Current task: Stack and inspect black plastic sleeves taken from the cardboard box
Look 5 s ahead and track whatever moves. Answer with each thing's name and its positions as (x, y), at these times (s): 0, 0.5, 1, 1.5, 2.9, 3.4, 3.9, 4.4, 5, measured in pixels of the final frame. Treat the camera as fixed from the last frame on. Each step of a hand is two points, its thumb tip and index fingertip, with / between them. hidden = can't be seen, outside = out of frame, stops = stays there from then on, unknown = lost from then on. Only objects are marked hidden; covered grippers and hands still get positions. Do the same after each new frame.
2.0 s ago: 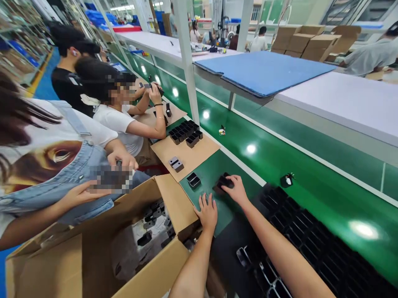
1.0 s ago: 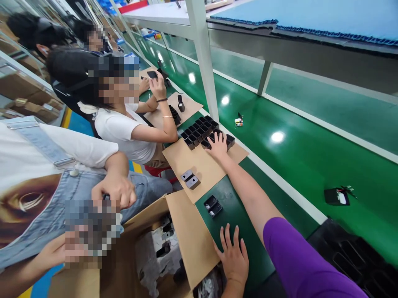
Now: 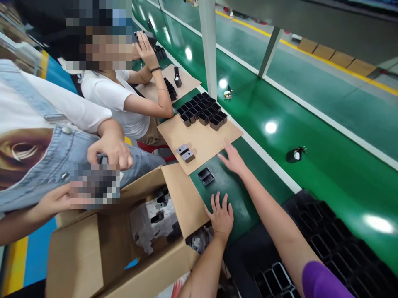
pair of black plastic sleeves: hidden hidden hidden hidden hidden hidden (196, 218) outside hidden
left hand: (226, 205)/(226, 195) (232, 215)/(230, 201) (168, 269)/(167, 248) (187, 263)/(184, 250) (196, 227)/(194, 220) (200, 229)/(200, 220) (198, 224)/(194, 208) outside/(155, 284) unknown
right hand: (219, 155)/(221, 141) outside outside outside (234, 193)/(241, 184) stops

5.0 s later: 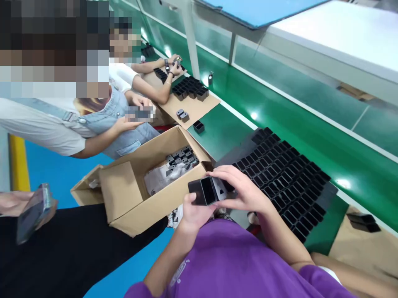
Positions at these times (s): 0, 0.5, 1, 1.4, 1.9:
pair of black plastic sleeves: (204, 191) (203, 183) (196, 183) (195, 190) (207, 199)
single black plastic sleeve: (221, 187) (226, 187) (219, 195) (217, 189) (227, 188)
left hand: (195, 190)/(208, 171) (192, 184)/(205, 165) (188, 185)/(198, 164) (190, 198)/(203, 165) (212, 216)/(214, 177)
right hand: (212, 207)/(208, 176) (214, 203)/(233, 208) (215, 220)/(223, 190) (218, 203)/(215, 203) (230, 186)/(223, 178)

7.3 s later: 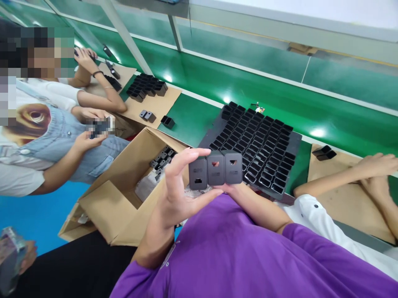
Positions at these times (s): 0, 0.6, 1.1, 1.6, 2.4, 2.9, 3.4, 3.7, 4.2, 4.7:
pair of black plastic sleeves: (207, 170) (213, 170) (213, 171) (189, 179) (205, 177) (208, 182) (210, 187) (210, 188) (214, 193) (216, 193)
single black plastic sleeve: (233, 168) (228, 167) (229, 168) (246, 170) (235, 198) (236, 199) (238, 198) (239, 196) (243, 196) (244, 195)
left hand: (221, 191)/(199, 154) (224, 182)/(228, 153) (224, 183)/(226, 157) (172, 195)/(193, 159) (187, 186)/(233, 166) (198, 198)/(229, 175) (197, 198)/(207, 164) (197, 199)/(200, 166) (213, 215)/(205, 176) (214, 209)/(209, 175)

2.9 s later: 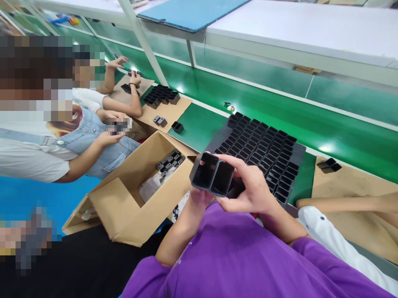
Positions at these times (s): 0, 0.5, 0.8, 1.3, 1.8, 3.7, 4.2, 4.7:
pair of black plastic sleeves: (213, 175) (214, 180) (214, 181) (218, 186) (219, 186) (225, 201) (220, 199) (221, 193)
single black plastic sleeve: (236, 187) (238, 188) (239, 188) (243, 188) (244, 188) (260, 200) (254, 195) (253, 193)
left hand: (204, 187)/(231, 173) (203, 188)/(213, 163) (202, 189)/(206, 164) (215, 206)/(211, 170) (216, 202)/(214, 169) unknown
right hand: (219, 193)/(214, 157) (223, 196)/(212, 164) (222, 198)/(213, 163) (225, 201)/(215, 168) (227, 203)/(216, 171) (250, 211)/(218, 170) (245, 219)/(216, 170) (242, 201)/(217, 169)

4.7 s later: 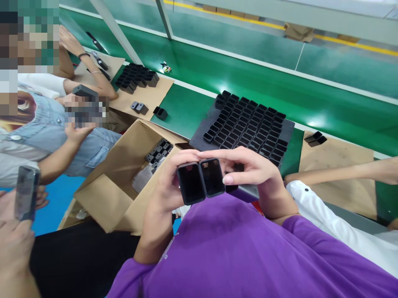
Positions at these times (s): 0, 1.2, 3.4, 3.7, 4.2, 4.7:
pair of black plastic sleeves: (201, 180) (199, 154) (170, 155) (165, 128) (148, 106) (134, 89)
single black plastic sleeve: (234, 176) (224, 176) (197, 106) stops
left hand: (210, 187)/(198, 162) (196, 159)/(196, 148) (165, 152)/(165, 155) (158, 124)/(159, 127) unknown
right hand: (223, 186)/(194, 154) (206, 162)/(204, 160) (189, 115)/(185, 112) (183, 119)/(182, 114) stops

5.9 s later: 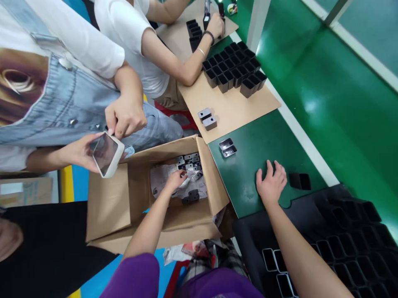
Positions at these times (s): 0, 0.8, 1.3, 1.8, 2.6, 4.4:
bunch of four black plastic sleeves: hidden hidden hidden (193, 165) outside hidden
left hand: (188, 172)/(186, 172) (204, 165)/(202, 159) unknown
right hand: (260, 171)/(268, 162) (262, 171)/(270, 161) (262, 170)/(270, 161) (261, 169)/(269, 161) outside unknown

